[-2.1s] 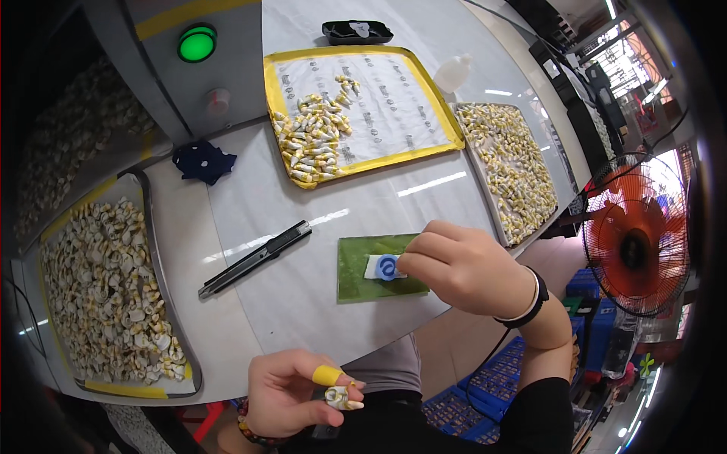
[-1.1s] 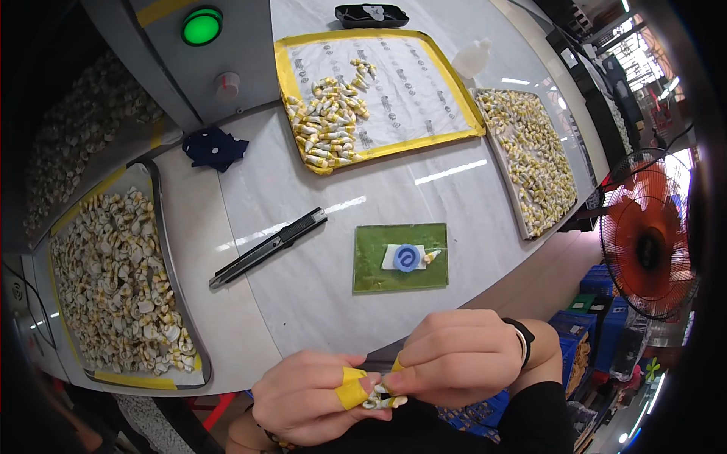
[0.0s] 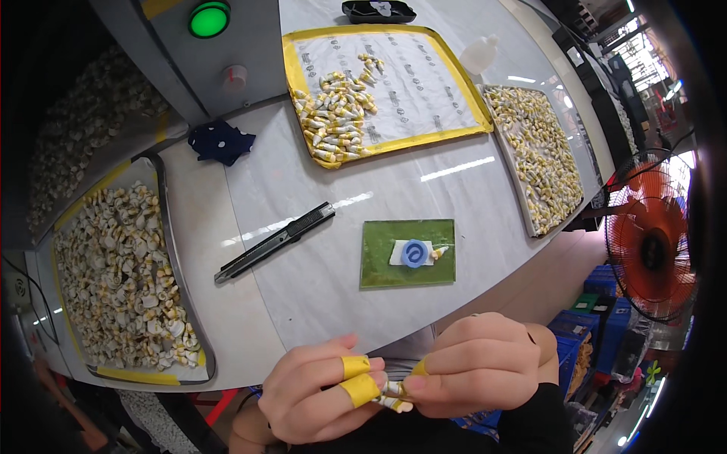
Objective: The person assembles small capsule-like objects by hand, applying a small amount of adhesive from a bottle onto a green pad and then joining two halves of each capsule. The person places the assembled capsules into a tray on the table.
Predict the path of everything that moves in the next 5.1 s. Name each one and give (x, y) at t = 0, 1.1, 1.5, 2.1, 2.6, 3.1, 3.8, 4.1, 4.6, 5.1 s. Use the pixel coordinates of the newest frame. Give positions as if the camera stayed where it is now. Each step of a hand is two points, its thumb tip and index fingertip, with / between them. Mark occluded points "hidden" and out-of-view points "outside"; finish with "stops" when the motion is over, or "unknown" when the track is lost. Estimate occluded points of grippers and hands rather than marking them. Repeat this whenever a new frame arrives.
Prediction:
white and yellow figurine body: (386, 396) (286, 392) hidden hidden hidden hidden hidden hidden hidden hidden
white and yellow figurine body: hidden hidden hidden hidden (327, 392) (303, 396) (333, 381) (353, 371) (379, 380) (385, 385)
left hand: (393, 389)/(375, 366) (279, 395)/(272, 376) (77, 239)/(62, 217) (58, 182)/(57, 177) (325, 412)/(342, 395) (284, 424)/(325, 374) (308, 398)/(351, 361) (317, 370)/(373, 356) (356, 365)/(388, 375) (367, 370)/(392, 377)
right hand: (406, 386)/(408, 383) (411, 372)/(406, 372) (445, 355)/(436, 352) (497, 322)/(497, 312) (382, 133)/(370, 124) (408, 140)/(401, 132) (444, 268)/(432, 259) (444, 266)/(434, 263) (408, 366)/(394, 362) (404, 372)/(397, 362)

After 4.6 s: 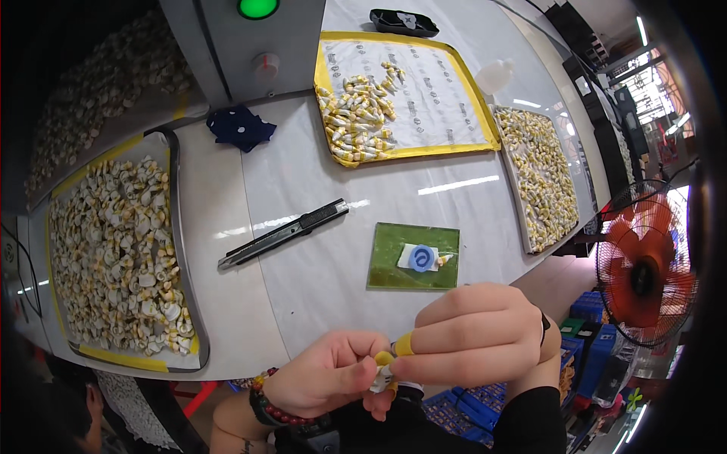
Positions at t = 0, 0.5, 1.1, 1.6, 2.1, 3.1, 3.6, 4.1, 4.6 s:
white and yellow figurine body: (381, 378) (388, 382) (390, 383) (342, 381) (334, 392) (324, 400) (351, 400) (365, 401) (373, 401)
small white and yellow tapered piece: hidden hidden (407, 390) (353, 394) (347, 406) (342, 411) (373, 406) (387, 407) (391, 409)
small white and yellow tapered piece: hidden hidden hidden hidden hidden hidden (420, 271) (382, 389) (383, 393)
left hand: (361, 360)/(388, 374) (373, 366)/(393, 376) (394, 401)/(389, 364) (339, 406)/(352, 357) (332, 420)/(345, 367) (338, 428)/(333, 374) (368, 412)/(358, 379) (382, 413)/(373, 380) (378, 401)/(381, 387)
right hand: (413, 364)/(403, 357) (408, 370)/(405, 357) (424, 386)/(417, 380) (541, 194)/(543, 187) (538, 195)/(539, 188) (439, 269)/(433, 263) (439, 280)/(437, 278) (395, 388)/(399, 385) (391, 385)/(400, 386)

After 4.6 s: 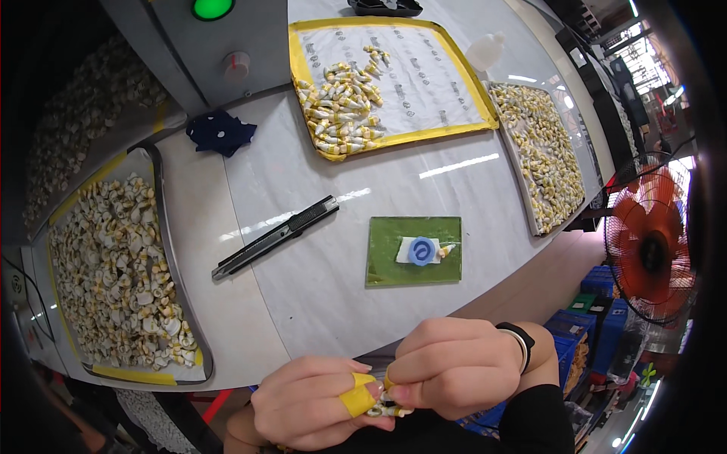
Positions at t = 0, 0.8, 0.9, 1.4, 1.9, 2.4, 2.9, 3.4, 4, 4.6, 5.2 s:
white and yellow figurine body: (378, 405) (360, 390) (355, 389) (379, 409) (154, 357) hidden hidden hidden hidden hidden hidden
white and yellow figurine body: hidden hidden hidden hidden hidden hidden hidden (55, 151) (336, 374) (358, 374) (384, 392)
small white and yellow tapered piece: (396, 412) (369, 405) (357, 399) (384, 417) hidden hidden hidden hidden hidden hidden hidden
small white and yellow tapered piece: (389, 396) (379, 393) (373, 397) (397, 423) hidden hidden hidden hidden hidden hidden hidden
left hand: (384, 403)/(384, 391) (383, 396)/(363, 361) (377, 403)/(358, 364) (382, 425)/(385, 399) (171, 379)/(150, 342) (91, 153)/(84, 140) (83, 157)/(84, 147) (51, 149)/(65, 142) (333, 387)/(362, 362) (339, 387)/(384, 352) (361, 383)/(408, 380)
right hand: (397, 387)/(405, 389) (397, 392)/(398, 390) (397, 387)/(398, 381) (392, 417)/(386, 403) (451, 382)/(461, 355) (493, 327)/(506, 309) (444, 171)/(437, 159) (402, 116)/(398, 107) (447, 252)/(439, 242) (449, 290)/(443, 283) (408, 385)/(396, 378)

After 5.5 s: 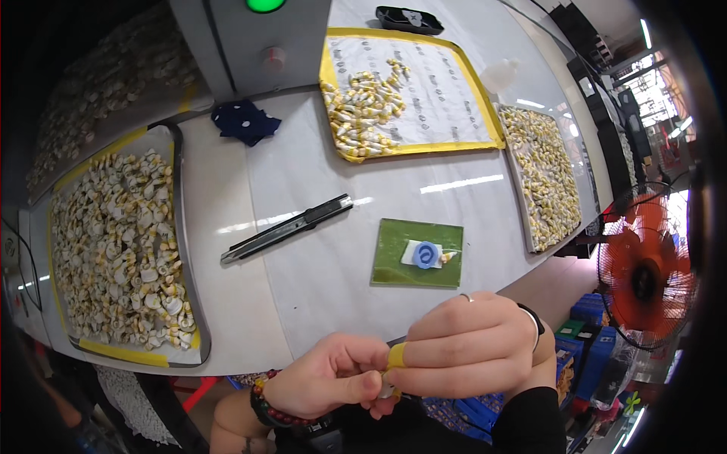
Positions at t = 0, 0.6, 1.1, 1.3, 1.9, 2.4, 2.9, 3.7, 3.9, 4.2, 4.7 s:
white and yellow figurine body: (387, 388) (337, 377) (324, 399) (324, 404) (310, 400) (348, 396) (366, 398) (376, 402) (373, 390) (351, 387) (378, 404)
small white and yellow tapered piece: hidden hidden (331, 414) (333, 418) (320, 413) (370, 403) (388, 405) (395, 411) (388, 403) (345, 395) hidden
small white and yellow tapered piece: hidden hidden hidden hidden hidden hidden (382, 388) (387, 391) (384, 383) (363, 398) (392, 417)
left hand: (368, 378)/(404, 379) (324, 393)/(353, 360) (307, 421)/(342, 382) (305, 426)/(341, 385) (296, 424)/(324, 379) (362, 406)/(356, 373) (381, 409)/(374, 378) (385, 409)/(373, 383) (384, 388)/(366, 365) (368, 403)/(367, 365) (380, 419)/(387, 398)
right hand: (411, 380)/(403, 367) (543, 197)/(544, 190) (516, 244)/(519, 238) (468, 278)/(465, 274) (453, 265)/(439, 257) (444, 303)/(444, 296) (391, 386)/(398, 382) (392, 389)/(401, 385) (390, 388)/(396, 382) (396, 394)/(393, 383) (385, 419)/(381, 403)

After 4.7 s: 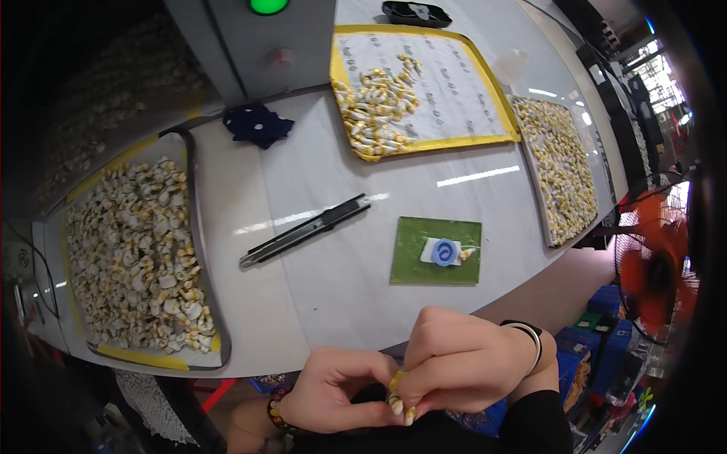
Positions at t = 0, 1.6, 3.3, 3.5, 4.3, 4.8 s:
white and yellow figurine body: hidden hidden (366, 301) (366, 296) (315, 366) (352, 374)
left hand: (397, 417)/(405, 396) (318, 409)/(343, 404) (348, 316)/(362, 287) (345, 308)/(361, 276) (292, 382)/(325, 347) (318, 379)/(367, 362)
right hand: (402, 417)/(399, 402) (419, 113)/(421, 105) unknown

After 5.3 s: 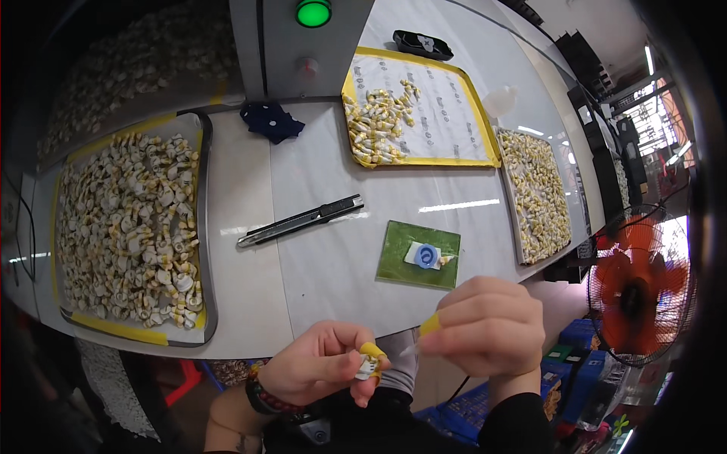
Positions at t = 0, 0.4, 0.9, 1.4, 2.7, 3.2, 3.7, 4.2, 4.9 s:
white and yellow figurine body: (367, 368) (369, 374) (366, 379) (400, 369) (383, 371) (402, 367) (398, 375) (384, 360) (398, 372)
small white and yellow tapered piece: hidden hidden hidden (406, 376) (399, 379) (413, 379) (414, 382) (386, 378) hidden
small white and yellow tapered piece: hidden hidden hidden hidden (417, 346) (413, 355) (405, 359) (396, 363) hidden
left hand: (341, 354)/(372, 363) (356, 361)/(374, 371) (372, 392)/(369, 367) (405, 385)/(402, 355) (388, 378)/(391, 351) (399, 379)/(400, 355) (397, 382)/(397, 358) (389, 371)/(386, 338) (386, 393)/(390, 378)
right hand: (418, 332)/(423, 338) (392, 367)/(385, 350) (489, 280)/(490, 261) (535, 219)/(536, 211) (428, 350)/(430, 334) (415, 354)/(427, 353) unknown

